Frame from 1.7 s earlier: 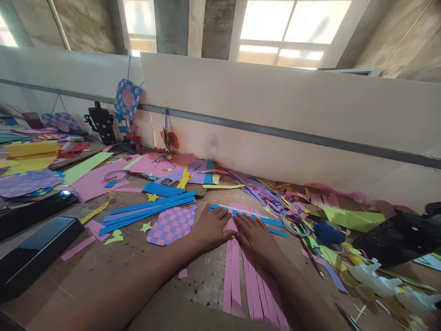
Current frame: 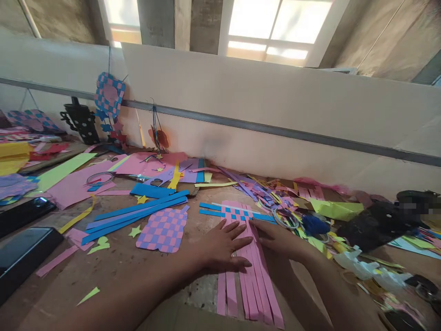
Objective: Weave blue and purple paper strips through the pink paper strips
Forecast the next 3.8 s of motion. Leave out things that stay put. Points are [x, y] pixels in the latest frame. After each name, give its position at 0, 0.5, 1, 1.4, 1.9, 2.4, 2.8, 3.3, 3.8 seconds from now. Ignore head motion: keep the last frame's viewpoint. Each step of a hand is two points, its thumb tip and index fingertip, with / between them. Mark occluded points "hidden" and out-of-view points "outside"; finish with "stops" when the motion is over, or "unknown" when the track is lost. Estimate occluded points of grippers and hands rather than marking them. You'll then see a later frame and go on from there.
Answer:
left hand: [252, 269]/[254, 240] [234, 228]/[225, 225] [233, 231]/[224, 223] [232, 232]/[228, 218] [233, 233]/[230, 221] [234, 241]/[236, 226] [236, 247]/[237, 228] [237, 255]/[236, 227] [239, 279]/[240, 245]
right hand: [257, 238]/[246, 222] [253, 238]/[242, 220] [246, 241]/[238, 223] [255, 234]/[246, 217] [260, 238]/[252, 219] [257, 243]/[244, 224] outside/[237, 311] outside outside

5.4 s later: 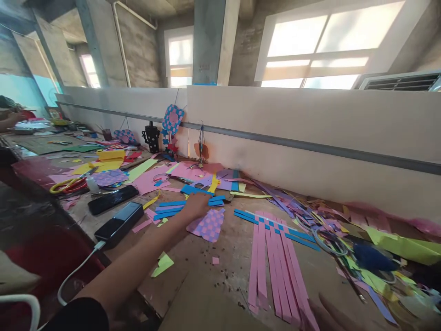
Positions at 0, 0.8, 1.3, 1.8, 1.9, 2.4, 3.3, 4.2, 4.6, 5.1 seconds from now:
blue paper strip: [189, 206] [215, 173] [321, 242] [394, 307] [393, 310] [326, 308] [295, 275] [317, 271] [317, 276] [316, 279]
pink paper strip weaving mat: [274, 262] [274, 262] [274, 262] [272, 249] [273, 250] [277, 264] [276, 260] [285, 261] [282, 260] [281, 257]
left hand: [208, 207]/[212, 200] [218, 171]/[216, 172] [335, 256]/[327, 252] [321, 329]/[309, 314] [316, 321]/[310, 314] [314, 256]/[308, 263] [261, 250]/[265, 246] [304, 297]/[300, 291] [295, 299]/[292, 299] [293, 307]/[294, 301]

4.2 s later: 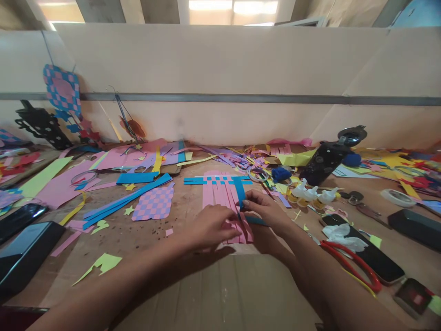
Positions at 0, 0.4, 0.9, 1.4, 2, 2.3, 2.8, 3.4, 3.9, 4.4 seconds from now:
blue paper strip: [244, 204] [244, 208] [243, 210] [241, 210] [232, 217] [240, 218] [237, 222] [232, 221] [232, 220] [226, 234]
left hand: [237, 227]/[236, 224] [234, 230]/[234, 231] [233, 237]/[235, 232] [230, 219]/[231, 222] [225, 205]/[224, 207] [218, 213]/[222, 206] [215, 215]/[222, 198] [205, 211]/[222, 197] [212, 208]/[223, 201] [217, 212]/[221, 201]
right hand: [241, 202]/[243, 204] [239, 203]/[243, 206] [238, 208]/[240, 206] [238, 206]/[239, 209] [226, 216]/[230, 219] [227, 214]/[231, 212] [227, 209]/[225, 214] [229, 205]/[228, 216] [225, 213]/[223, 211] [227, 208]/[224, 217]

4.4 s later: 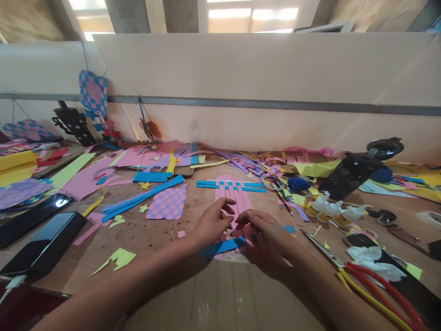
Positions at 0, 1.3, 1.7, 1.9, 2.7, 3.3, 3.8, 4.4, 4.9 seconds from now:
blue paper strip: [240, 242] [248, 224] [249, 226] [244, 233] [247, 231] [240, 231] [239, 232] [255, 239] [242, 234]
left hand: [231, 218]/[235, 206] [236, 246]/[234, 248] [230, 232]/[230, 240] [226, 218]/[230, 221] [219, 223]/[227, 212] [216, 248]/[214, 242] [212, 224]/[214, 230] [217, 235]/[222, 218] [202, 220]/[208, 211]
right hand: [242, 215]/[238, 223] [244, 221]/[247, 221] [244, 221]/[245, 225] [238, 229]/[240, 236] [237, 217]/[232, 217] [230, 219]/[231, 222] [231, 222]/[235, 231] [225, 225]/[222, 229] [265, 241]/[255, 231]

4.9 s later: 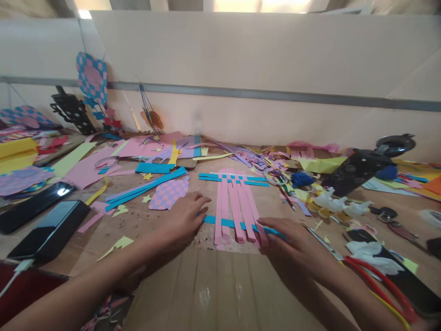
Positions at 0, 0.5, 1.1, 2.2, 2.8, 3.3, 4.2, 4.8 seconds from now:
blue paper strip: [244, 226] [234, 219] [234, 211] [230, 188] [233, 184] stops
left hand: [204, 212]/[211, 203] [213, 240]/[213, 220] [214, 229]/[214, 211] [216, 200]/[213, 189] [216, 194]/[212, 183] [225, 196]/[225, 184] [255, 218]/[253, 200] [255, 219]/[254, 201]
right hand: [267, 234]/[257, 224] [271, 248]/[261, 228] [266, 248]/[260, 225] [258, 208]/[254, 195] [255, 200]/[252, 190] [252, 199]/[248, 189] [247, 193]/[243, 185] [245, 191]/[242, 184]

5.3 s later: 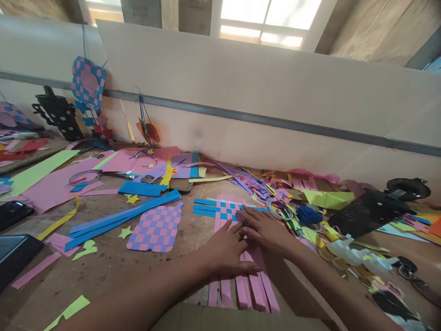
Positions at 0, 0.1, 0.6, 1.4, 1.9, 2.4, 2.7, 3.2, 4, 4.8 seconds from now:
left hand: [264, 275]/[259, 247] [264, 275]/[259, 245] [263, 274]/[261, 237] [261, 274]/[258, 233] [264, 275]/[260, 235] [264, 275]/[263, 236] [265, 275]/[264, 237] [264, 273]/[258, 243] [264, 275]/[258, 241] [264, 273]/[260, 235]
right hand: [241, 228]/[236, 214] [240, 228]/[235, 213] [231, 228]/[228, 211] [220, 225]/[217, 210] [235, 225]/[231, 212] [235, 225]/[230, 213] [235, 225]/[230, 212] [245, 227]/[239, 214] [248, 223]/[242, 211] [253, 225]/[248, 216]

